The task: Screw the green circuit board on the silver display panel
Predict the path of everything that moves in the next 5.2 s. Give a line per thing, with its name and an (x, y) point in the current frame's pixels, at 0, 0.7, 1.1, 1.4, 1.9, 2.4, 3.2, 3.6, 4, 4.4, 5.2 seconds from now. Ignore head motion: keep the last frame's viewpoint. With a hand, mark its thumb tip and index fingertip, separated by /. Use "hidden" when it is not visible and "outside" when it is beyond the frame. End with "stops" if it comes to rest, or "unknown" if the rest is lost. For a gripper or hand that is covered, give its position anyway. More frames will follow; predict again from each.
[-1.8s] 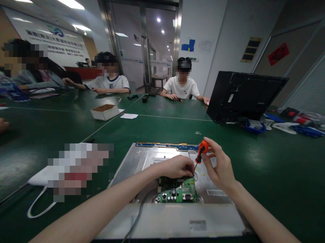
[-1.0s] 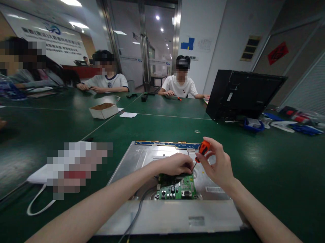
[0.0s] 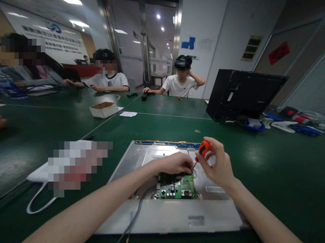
left hand: (191, 174)/(191, 174) (191, 174)/(190, 174) (191, 174)/(191, 174) (190, 174)/(190, 174) (190, 173)/(190, 173) (191, 176)/(192, 174) (190, 174)/(191, 174) (191, 173)/(191, 173) (190, 174)/(190, 174) (191, 175)/(191, 174) (167, 150)/(167, 151)
right hand: (198, 154)/(203, 139) (198, 153)/(203, 139) (198, 154)/(202, 139) (197, 153)/(203, 139) (199, 154)/(200, 138) (197, 153)/(207, 141) (199, 153)/(202, 137) (200, 153)/(203, 137) (198, 153)/(203, 137) (202, 154)/(208, 138) (204, 151)/(209, 136)

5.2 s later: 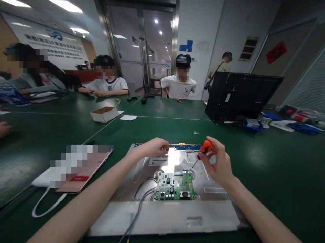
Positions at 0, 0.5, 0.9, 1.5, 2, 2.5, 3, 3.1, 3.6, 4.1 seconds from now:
orange and black screwdriver: (203, 151) (209, 154) (230, 176) (214, 170) (210, 166) (211, 163) (205, 164) (205, 164) (207, 166) (206, 170)
left hand: (166, 153)/(167, 154) (164, 158)/(165, 161) (192, 198)/(196, 200) (192, 198)/(193, 200) (190, 200)/(194, 202) (192, 196)/(194, 200) (191, 201)/(194, 200) (192, 200)/(193, 200) stops
right hand: (201, 153)/(205, 139) (206, 155)/(210, 139) (227, 172)/(236, 153) (212, 169)/(212, 151) (206, 166)/(206, 147) (207, 162)/(206, 143) (201, 163)/(202, 147) (201, 164)/(203, 148) (202, 166)/(204, 150) (202, 169)/(203, 153)

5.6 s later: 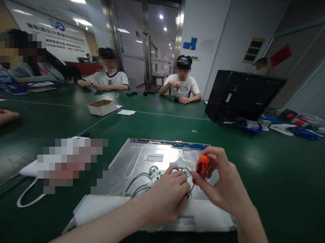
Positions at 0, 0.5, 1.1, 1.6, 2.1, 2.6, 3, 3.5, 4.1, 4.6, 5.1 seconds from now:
right hand: (194, 172)/(200, 160) (195, 175)/(199, 165) (193, 175)/(189, 160) (192, 175)/(189, 161) (191, 172)/(191, 162) (195, 172)/(193, 164) (198, 171)/(192, 163) (195, 170)/(192, 163) (193, 170)/(194, 161) (201, 169)/(198, 162) (197, 174)/(195, 166)

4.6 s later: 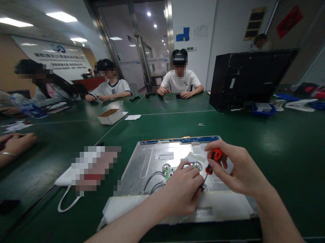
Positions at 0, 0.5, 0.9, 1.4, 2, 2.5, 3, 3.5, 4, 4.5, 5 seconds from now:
left hand: (199, 191)/(200, 191) (200, 191)/(203, 189) (200, 190)/(203, 189) (201, 189)/(205, 187) (199, 190)/(202, 191) (199, 190)/(203, 188) (200, 190)/(205, 188) (201, 189)/(202, 190) (201, 189)/(202, 190) (201, 189)/(203, 189) (202, 190)/(205, 187)
right hand: (209, 161)/(205, 155) (206, 167)/(202, 159) (203, 164)/(199, 155) (209, 167)/(201, 156) (202, 168)/(198, 157) (200, 169)/(199, 161) (200, 167)/(201, 161) (200, 168)/(200, 159) (203, 165)/(198, 153) (205, 165)/(197, 152) (206, 166)/(196, 153)

